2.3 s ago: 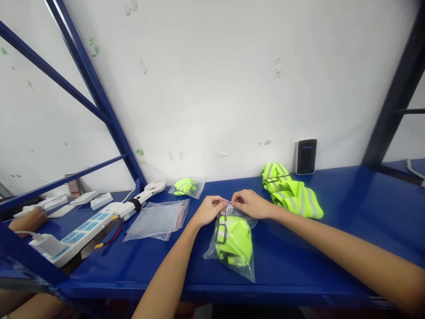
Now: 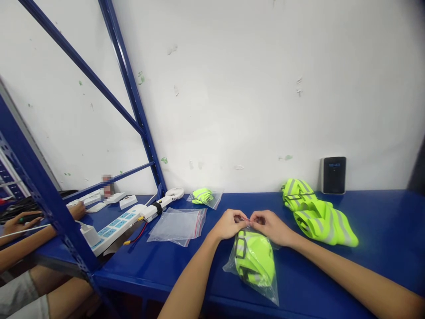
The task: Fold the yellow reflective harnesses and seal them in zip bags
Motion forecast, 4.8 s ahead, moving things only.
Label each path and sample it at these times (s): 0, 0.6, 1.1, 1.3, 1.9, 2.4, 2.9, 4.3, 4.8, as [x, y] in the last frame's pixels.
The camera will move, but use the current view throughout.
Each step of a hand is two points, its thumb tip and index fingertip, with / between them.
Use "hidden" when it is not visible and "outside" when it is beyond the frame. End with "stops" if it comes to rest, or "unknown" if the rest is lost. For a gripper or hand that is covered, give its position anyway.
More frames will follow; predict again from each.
zip bag with folded yellow harness: [254, 258] [253, 257] [253, 257] [254, 257] [250, 254] [252, 255] [255, 261] [236, 200] [236, 200]
right hand: [250, 223]/[251, 227] [250, 223]/[251, 227] [251, 222]/[251, 226] [249, 221]/[250, 224] [252, 220]/[251, 223] [252, 220]/[252, 224] [258, 222]/[260, 226] [258, 185]/[264, 192] [318, 201]/[326, 203]

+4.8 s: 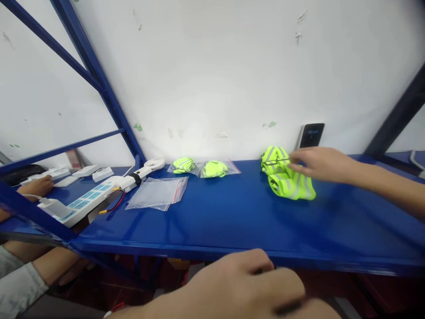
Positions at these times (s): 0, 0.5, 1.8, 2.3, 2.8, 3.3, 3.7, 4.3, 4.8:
yellow reflective harness: [292, 185] hidden [231, 214] [233, 219] [242, 225] [237, 227] [242, 229] [235, 230] [238, 228]

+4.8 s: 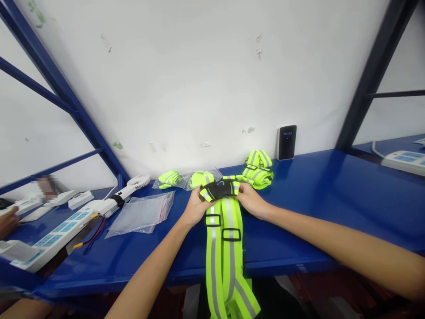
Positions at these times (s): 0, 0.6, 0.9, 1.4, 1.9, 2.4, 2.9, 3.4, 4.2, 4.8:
yellow reflective harness: [224, 244] [231, 237] [230, 240] [231, 242] [231, 245] [231, 245] [229, 245] [236, 243] [230, 242] [236, 239]
left hand: [220, 201]/[217, 185] [229, 186]/[228, 187] [217, 187]/[222, 193] [222, 184]/[225, 195] [224, 190]/[225, 189] [230, 194]/[230, 187] [227, 193]/[226, 185] [228, 196]/[230, 183] [213, 179]/[213, 177] [220, 188]/[215, 176]
right hand: [224, 193]/[221, 192] [233, 179]/[231, 181] [229, 183]/[225, 183] [230, 184]/[226, 183] [233, 188]/[227, 183] [233, 191]/[231, 170] [229, 189]/[227, 172] [230, 185]/[229, 176] [234, 186]/[227, 183] [231, 188]/[226, 176]

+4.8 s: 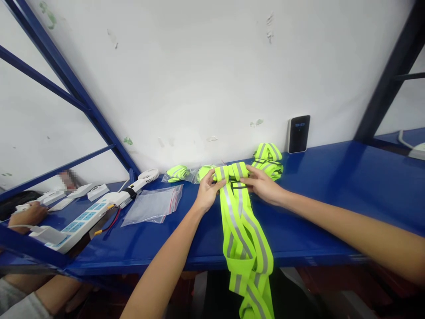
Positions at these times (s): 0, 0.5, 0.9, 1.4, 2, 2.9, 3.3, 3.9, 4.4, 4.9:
yellow reflective harness: [244, 230] [242, 232] [242, 227] [244, 228] [251, 227] [247, 232] [246, 231] [253, 226] [249, 219] [245, 209]
left hand: [227, 181]/[222, 170] [222, 184]/[223, 177] [232, 180]/[228, 168] [224, 174]/[227, 174] [230, 181]/[225, 170] [228, 187]/[225, 179] [227, 189]/[232, 182] [237, 187]/[237, 177] [230, 179]/[227, 172] [224, 175]/[221, 167]
right hand: [239, 181]/[234, 169] [239, 178]/[232, 174] [240, 181]/[237, 171] [238, 187]/[233, 171] [239, 182]/[234, 167] [240, 178]/[233, 168] [236, 180]/[235, 169] [240, 177]/[240, 163] [244, 173]/[242, 161] [236, 183]/[241, 186]

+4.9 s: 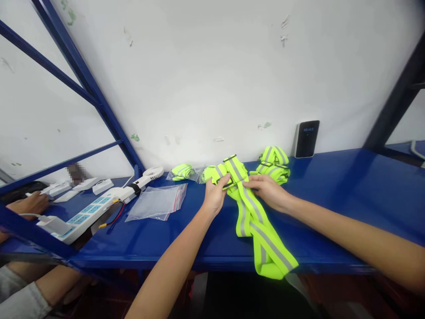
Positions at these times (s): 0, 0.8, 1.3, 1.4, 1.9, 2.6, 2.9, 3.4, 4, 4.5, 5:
yellow reflective harness: [251, 211] [248, 218] [239, 210] [239, 202] [244, 192] [239, 185] [241, 184] [247, 172] [244, 179] [242, 183] [241, 194]
left hand: [231, 176]/[227, 167] [240, 189]/[236, 178] [234, 181]/[226, 166] [235, 180]/[235, 173] [238, 190]/[235, 177] [232, 180]/[232, 171] [225, 175]/[234, 169] [231, 184]/[227, 166] [245, 196]/[248, 200] [243, 198]/[246, 197] [247, 209]/[240, 180]
right hand: [243, 184]/[247, 187] [248, 178]/[238, 181] [246, 187]/[239, 170] [246, 186]/[243, 164] [249, 187]/[245, 175] [242, 185]/[245, 170] [244, 184]/[248, 169] [249, 178]/[258, 161] [245, 181]/[251, 168] [244, 190]/[242, 172] [245, 209]/[235, 184]

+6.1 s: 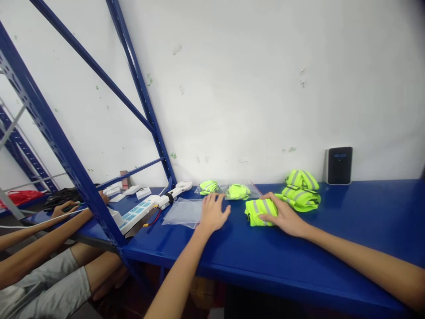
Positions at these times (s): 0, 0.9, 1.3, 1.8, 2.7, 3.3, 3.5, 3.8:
yellow reflective harness: [261, 212] [265, 203] [273, 198] [271, 203] [270, 210] [267, 211] [268, 211] [266, 216]
clear zip bag: hidden [216, 193] [232, 195] [234, 197] [252, 210] [267, 212] [268, 211] [268, 215]
left hand: [230, 207]/[227, 196] [231, 209]/[227, 177] [263, 210]/[262, 184] [272, 218]/[269, 187] [271, 223]/[270, 194] [274, 225]/[274, 198] [278, 230]/[274, 197] [278, 227]/[281, 201]
right hand: [261, 216]/[261, 203] [268, 203]/[271, 192] [272, 198]/[278, 189] [267, 202]/[274, 193] [270, 200]/[267, 197] [275, 210]/[267, 199] [275, 211]/[269, 200] [270, 216]/[270, 206]

